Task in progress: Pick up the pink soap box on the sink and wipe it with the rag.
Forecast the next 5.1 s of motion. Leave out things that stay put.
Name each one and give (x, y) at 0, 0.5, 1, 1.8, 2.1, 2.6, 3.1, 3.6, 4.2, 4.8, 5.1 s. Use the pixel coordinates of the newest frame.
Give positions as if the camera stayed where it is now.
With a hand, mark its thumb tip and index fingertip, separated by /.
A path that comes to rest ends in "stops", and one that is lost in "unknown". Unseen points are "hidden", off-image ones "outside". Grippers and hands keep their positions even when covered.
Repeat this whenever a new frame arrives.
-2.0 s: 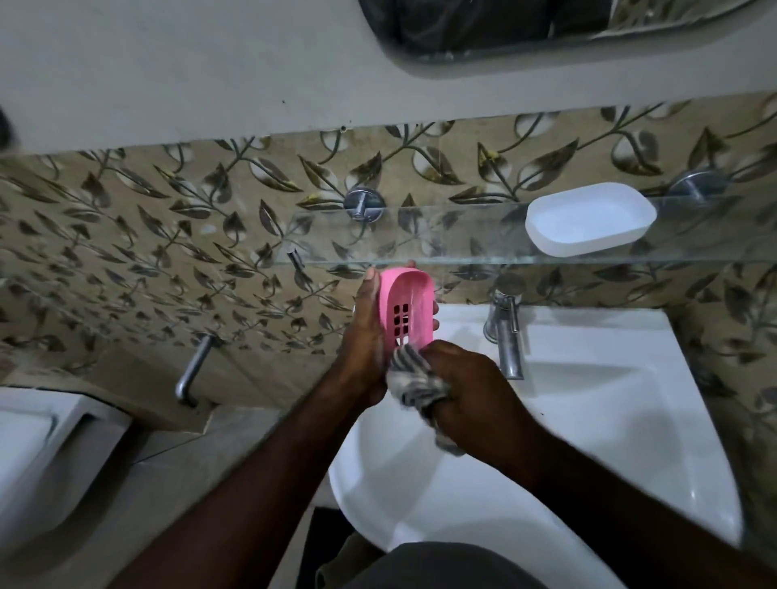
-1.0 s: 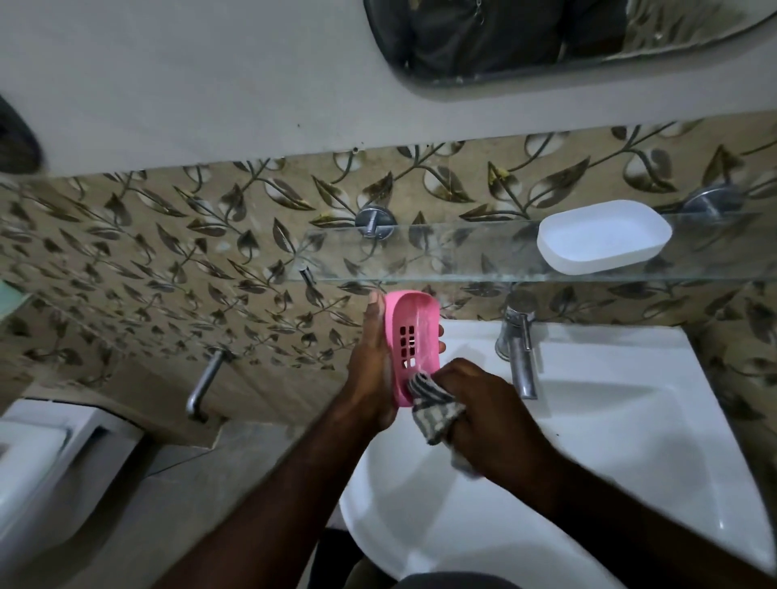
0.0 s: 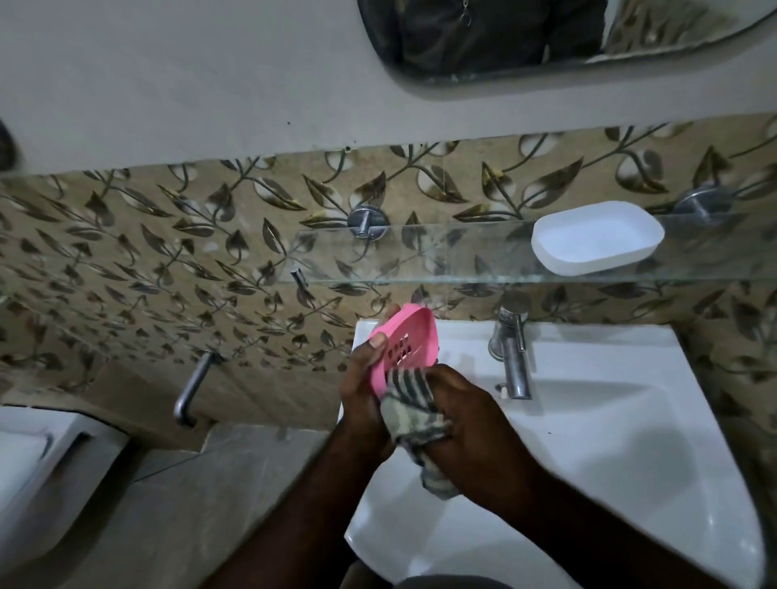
pink soap box tray: (404, 349) (409, 350) (415, 352) (415, 358) (409, 349) (418, 337) (394, 361) (395, 362) (402, 365) (409, 376) (399, 353)
checkered rag: (416, 419) (430, 406) (450, 384) (455, 387) (432, 411) (448, 397) (424, 422) (434, 424) (412, 372) (458, 370) (403, 413)
left hand: (400, 343)/(412, 321) (399, 333)/(423, 316) (410, 333)/(430, 314) (410, 342)/(439, 321) (401, 334)/(430, 318) (382, 310)/(435, 317) (360, 317)/(429, 338) (366, 312)/(408, 326) (383, 313)/(438, 337) (368, 330)/(436, 342) (364, 308)/(432, 338)
right hand: (408, 414)/(391, 397) (430, 404)/(407, 372) (440, 382)/(433, 370) (444, 383)/(438, 372) (425, 404)/(415, 393) (444, 389)/(444, 395) (432, 425)/(411, 405) (428, 421)/(413, 414) (424, 391)/(394, 357) (443, 353)/(441, 336) (416, 422)/(382, 402)

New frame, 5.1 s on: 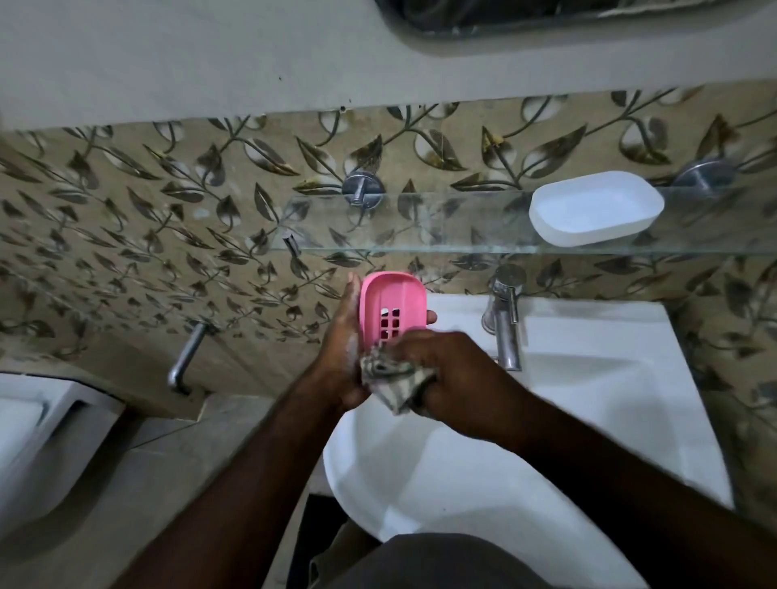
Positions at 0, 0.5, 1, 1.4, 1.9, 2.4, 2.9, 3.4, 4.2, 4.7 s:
pink soap box tray: (392, 322) (408, 330) (399, 319) (401, 308) (394, 303) (394, 300) (401, 324) (392, 333) (395, 316) (402, 348)
checkered rag: (395, 379) (414, 380) (409, 383) (420, 389) (416, 384) (412, 382) (432, 371) (434, 369) (428, 382) (431, 373)
left hand: (357, 276)/(425, 307) (377, 278)/(435, 308) (369, 271)/(425, 298) (365, 277)/(423, 295) (358, 273)/(415, 288) (351, 264)/(410, 283) (395, 274)/(436, 301) (388, 305)/(405, 296) (366, 289)/(428, 298) (403, 303)/(441, 339)
right hand: (407, 388)/(374, 368) (423, 388)/(413, 368) (428, 382)/(395, 378) (408, 369)/(396, 365) (408, 371)/(395, 368) (405, 376)/(389, 362) (408, 356)/(419, 360) (449, 371)/(421, 350) (415, 364)/(420, 371) (424, 360)/(423, 351)

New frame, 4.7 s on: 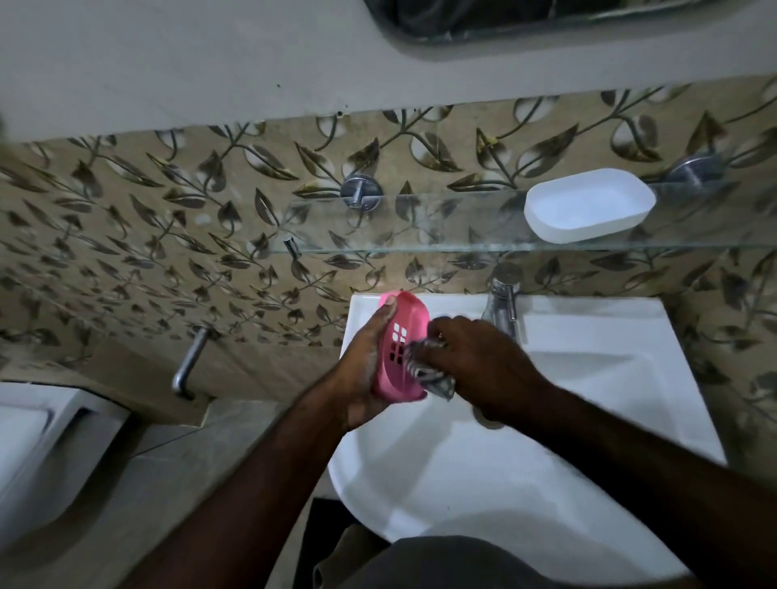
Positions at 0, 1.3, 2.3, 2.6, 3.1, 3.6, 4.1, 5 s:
pink soap box tray: (402, 346) (402, 353) (401, 326) (398, 326) (404, 329) (404, 340) (401, 293) (360, 193)
checkered rag: (431, 370) (434, 364) (426, 398) (445, 330) (416, 389) (425, 328) (431, 369) (446, 185)
left hand: (402, 302)/(440, 337) (400, 317)/(440, 327) (385, 299)/(420, 317) (390, 290)/(433, 302) (395, 286)/(432, 310) (396, 292)/(426, 306) (389, 265)/(417, 288) (344, 161)/(373, 165)
right hand: (424, 357)/(423, 349) (434, 337)/(422, 337) (408, 371)/(397, 383) (434, 307)/(426, 299) (411, 384)/(391, 374) (430, 335)/(427, 313) (407, 341)/(386, 345) (440, 157)/(447, 153)

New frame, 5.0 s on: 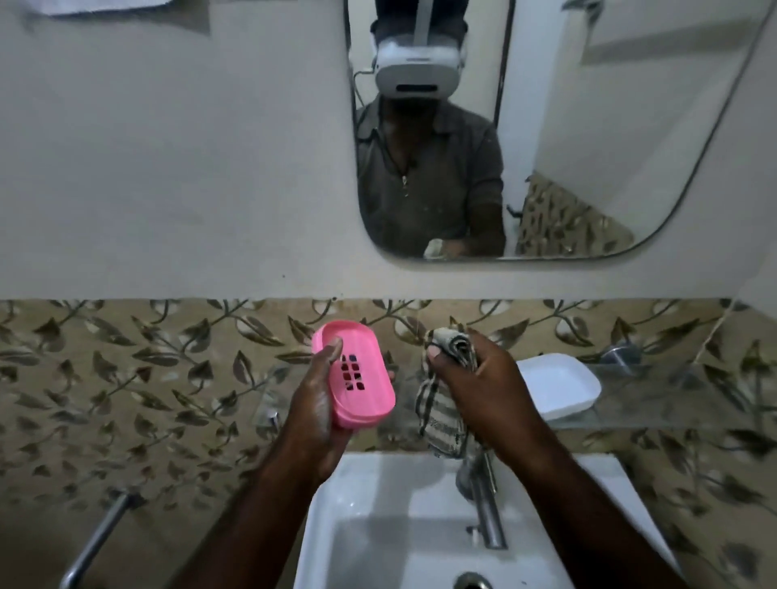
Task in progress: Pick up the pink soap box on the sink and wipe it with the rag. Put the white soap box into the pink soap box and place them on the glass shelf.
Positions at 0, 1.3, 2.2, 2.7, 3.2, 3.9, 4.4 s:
pink soap box tray: (354, 374) (366, 371) (359, 380) (350, 369) (371, 425) (392, 419) (398, 420)
white soap box lid: (557, 386) (427, 375) (365, 361) (362, 352) (371, 381) (389, 377) (395, 378)
checkered rag: (444, 391) (344, 363) (344, 363) (344, 363) (344, 363) (344, 363) (428, 411)
left hand: (343, 347)/(366, 347) (329, 339)/(379, 347) (344, 332)/(387, 333) (342, 319)/(384, 319) (343, 355)/(341, 340) (368, 366)/(370, 340) (368, 363)/(361, 343)
right hand: (429, 351)/(434, 346) (417, 367)/(403, 351) (334, 356)/(364, 302) (337, 350)/(367, 290) (338, 422)/(366, 356) (356, 419)/(386, 354) (448, 364)/(497, 364)

